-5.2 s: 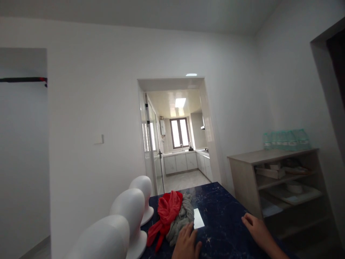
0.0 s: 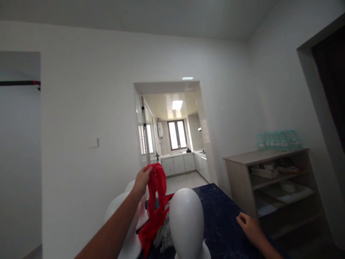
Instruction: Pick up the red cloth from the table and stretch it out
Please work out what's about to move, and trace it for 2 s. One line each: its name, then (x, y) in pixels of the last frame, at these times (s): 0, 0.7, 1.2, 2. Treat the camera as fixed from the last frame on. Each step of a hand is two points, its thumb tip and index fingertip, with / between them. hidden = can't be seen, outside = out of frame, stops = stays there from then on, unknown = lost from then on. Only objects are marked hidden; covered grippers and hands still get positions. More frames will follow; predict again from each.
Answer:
red cloth: hidden (130, 173) (154, 161) (149, 174)
right hand: (236, 217)/(241, 225) (223, 199)/(221, 203) (145, 221)/(149, 208) outside/(139, 249)

